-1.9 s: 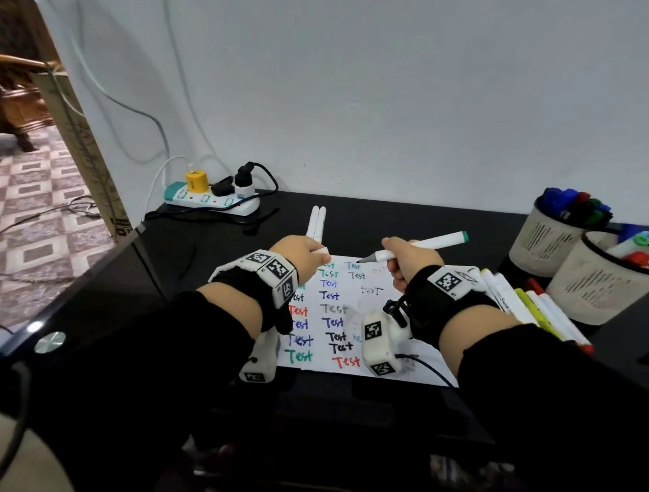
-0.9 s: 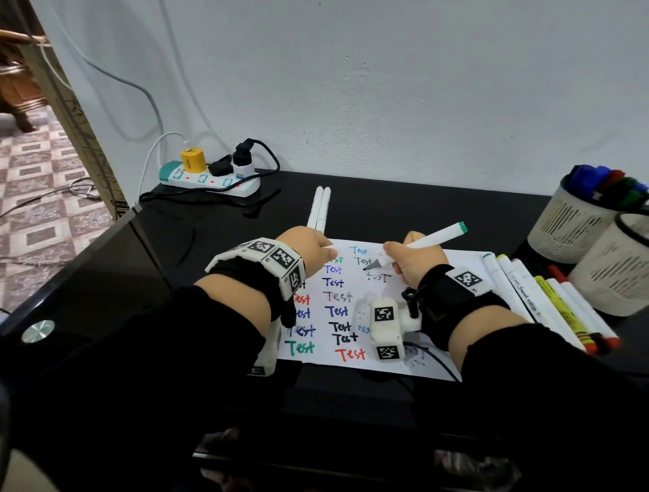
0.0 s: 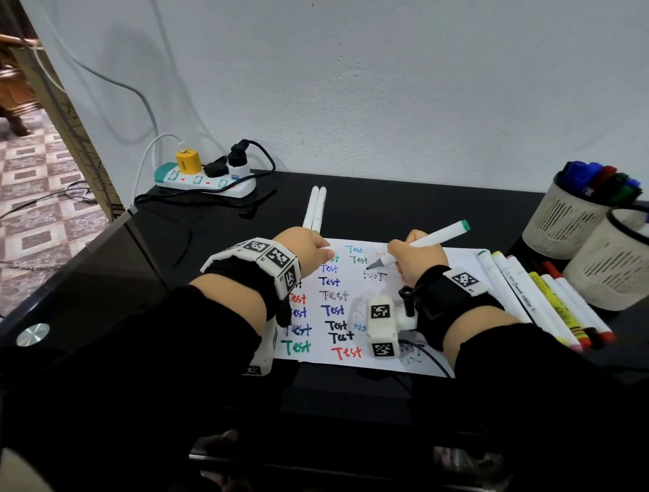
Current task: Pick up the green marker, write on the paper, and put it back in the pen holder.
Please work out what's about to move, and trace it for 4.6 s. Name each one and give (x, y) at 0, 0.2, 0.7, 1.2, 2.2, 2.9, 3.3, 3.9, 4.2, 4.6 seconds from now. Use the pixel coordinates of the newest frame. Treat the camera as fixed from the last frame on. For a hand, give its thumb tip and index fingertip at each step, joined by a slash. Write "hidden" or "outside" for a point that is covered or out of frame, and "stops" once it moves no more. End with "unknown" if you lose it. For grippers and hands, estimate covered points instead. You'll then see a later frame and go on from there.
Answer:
white marker with teal ends: (420, 244) (420, 245) (422, 245) (418, 221) (388, 221) (375, 249) (460, 246) (504, 289) (500, 288) (496, 281)
left hand: (334, 247)/(329, 246) (334, 248)/(329, 247) (335, 248)/(333, 244) (344, 247)/(351, 248) (342, 239)/(348, 249) (337, 246)/(337, 242) (373, 311)/(355, 260) (372, 318)/(356, 259) (372, 318)/(356, 259) (362, 310)/(346, 255)
right hand: (391, 246)/(405, 250) (391, 246)/(407, 250) (395, 247)/(410, 251) (381, 219)/(405, 228) (352, 229)/(358, 230) (394, 246)/(393, 246) (464, 250)/(485, 257) (493, 303)/(530, 284) (498, 303)/(512, 269) (493, 280)/(511, 285)

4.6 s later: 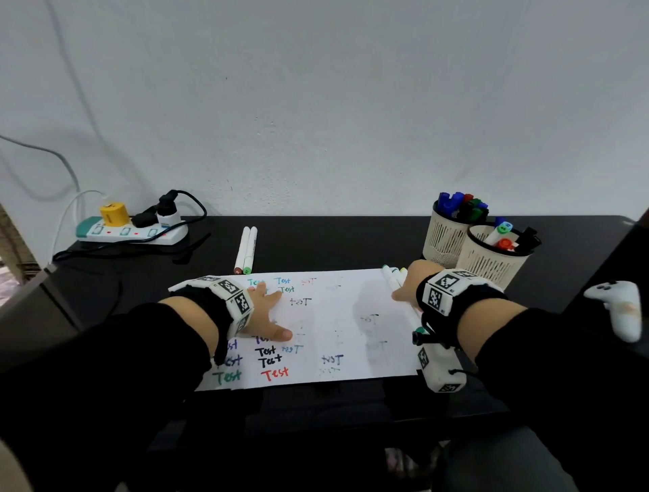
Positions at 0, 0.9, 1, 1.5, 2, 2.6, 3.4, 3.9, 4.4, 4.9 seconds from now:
white marker with green ends: (250, 250) (250, 250) (250, 250) (251, 249) (287, 238) (326, 226) (319, 233) (343, 245) (330, 268) (324, 273)
left hand: (291, 334)/(275, 287) (228, 340)/(223, 288) (228, 340)/(224, 287) (227, 341)/(226, 288) (236, 327)/(224, 286) (308, 266)/(301, 266) (287, 264)/(291, 271) (251, 267)/(253, 272) (250, 279)/(248, 272) (255, 282)/(253, 277)
right hand: (395, 292)/(408, 293) (255, 249)/(268, 256) (248, 242)/(257, 252) (249, 249)/(259, 241) (283, 247)/(288, 253) (298, 220)/(312, 240) (302, 230)/(312, 237) (327, 240)/(331, 252) (304, 261)/(307, 272) (298, 273)/(310, 280)

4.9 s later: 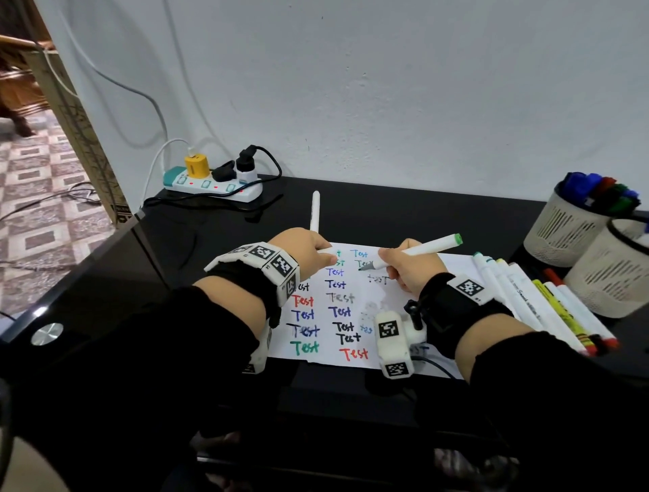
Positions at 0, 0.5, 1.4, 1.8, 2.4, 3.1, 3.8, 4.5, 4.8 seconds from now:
white marker with green ends: (412, 253) (413, 254) (421, 256) (426, 255) (429, 252) (399, 224) (395, 231) (452, 224) (561, 216)
left hand: (337, 253)/(332, 247) (336, 254)/(331, 248) (337, 257)/(331, 247) (337, 258)/(332, 248) (342, 258)/(342, 258) (358, 260)/(358, 254) (349, 249)/(350, 257) (374, 275)/(357, 248) (443, 298)/(427, 266)
right hand: (381, 249)/(395, 259) (383, 254)/(401, 260) (392, 256)/(411, 260) (398, 255)/(414, 260) (399, 250)/(417, 258) (360, 226)/(382, 235) (364, 233)/(372, 236) (427, 217)/(434, 229) (527, 208)/(532, 222)

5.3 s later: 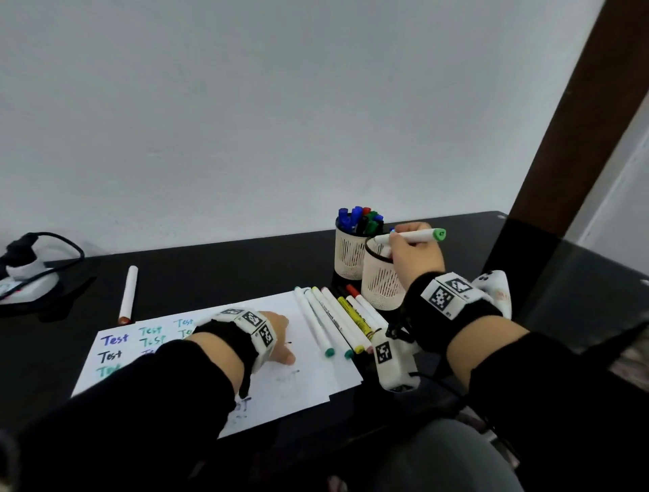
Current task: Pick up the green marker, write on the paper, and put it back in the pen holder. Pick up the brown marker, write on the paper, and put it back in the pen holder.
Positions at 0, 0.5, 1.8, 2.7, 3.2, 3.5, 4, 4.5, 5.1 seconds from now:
white marker with green ends: (410, 237) (396, 226) hidden hidden hidden hidden (380, 239) stops
white marker with brown ends: (128, 294) (128, 294) (128, 294) (128, 294) (129, 295) (152, 287) (187, 290) (180, 287) (212, 267)
left hand: (294, 357)/(280, 320) (295, 357)/(283, 318) (224, 361)/(221, 319) (116, 390)/(116, 342) (114, 390)/(116, 345) (116, 390)/(116, 343) (133, 343)/(107, 293) (140, 312)/(147, 310) (159, 312)/(170, 309)
right hand: (395, 233)/(395, 230) (379, 240)/(391, 247) (309, 223)/(317, 230) (122, 291)/(125, 283) (125, 311)/(134, 294) (155, 292)/(160, 292) (215, 284)/(196, 294) (212, 260)/(202, 267) (182, 265)/(190, 282)

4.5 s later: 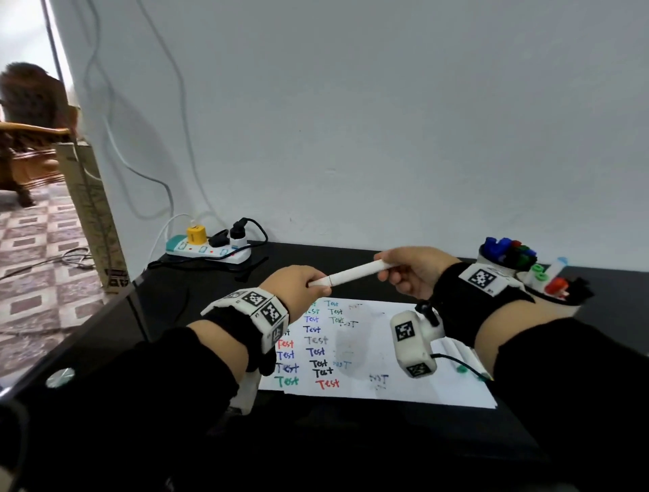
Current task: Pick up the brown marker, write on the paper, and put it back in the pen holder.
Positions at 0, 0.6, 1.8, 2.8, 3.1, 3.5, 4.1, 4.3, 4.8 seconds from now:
white marker with brown ends: (354, 274) (383, 263) (380, 298) (382, 307) (382, 307) (385, 306) (387, 305) (383, 295) (360, 284)
left hand: (329, 284)/(330, 285) (345, 287)/(348, 287) (301, 307)/(300, 299) (303, 310)/(301, 304) (303, 311)/(301, 304) (303, 311)/(303, 306) (307, 313)/(308, 308) (310, 312)/(315, 313) (321, 307)/(330, 308)
right hand: (382, 258)/(376, 262) (362, 257)/(368, 271) (346, 296)/(363, 304) (353, 311)/(370, 314) (352, 311)/(370, 313) (357, 312)/(374, 312) (359, 311)/(376, 313) (351, 296)/(373, 302) (323, 288)/(341, 295)

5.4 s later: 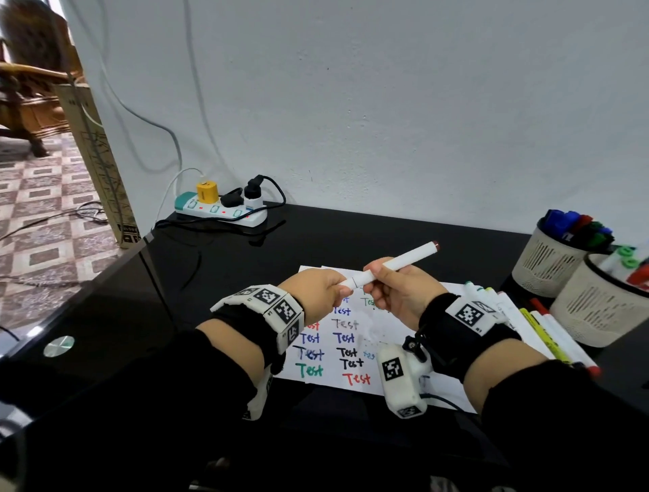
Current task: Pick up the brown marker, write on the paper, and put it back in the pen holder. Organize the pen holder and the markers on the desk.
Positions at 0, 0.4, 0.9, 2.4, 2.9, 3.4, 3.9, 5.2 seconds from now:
white marker with brown ends: (391, 266) (379, 266) (426, 273) (489, 336) stops
white pen holder with mostly blue and dark markers: (553, 260) (553, 260) (553, 260) (553, 260) (553, 260) (559, 259) (556, 260) (469, 202)
white pen holder with green, red and black markers: (601, 301) (601, 301) (601, 301) (601, 301) (601, 302) (610, 302) (616, 299) (534, 226)
left hand: (345, 286)/(345, 299) (334, 280)/(336, 279) (372, 289)/(354, 253) (514, 287)/(487, 245) (563, 254)/(517, 213) (584, 249)/(534, 208) (598, 255)/(537, 233) (510, 194)/(458, 173)
right hand: (368, 264)/(363, 272) (386, 264)/(392, 260) (435, 278)/(443, 284) (610, 287)/outside (598, 286)/outside (602, 285)/outside (605, 275)/outside (519, 205)/(563, 192)

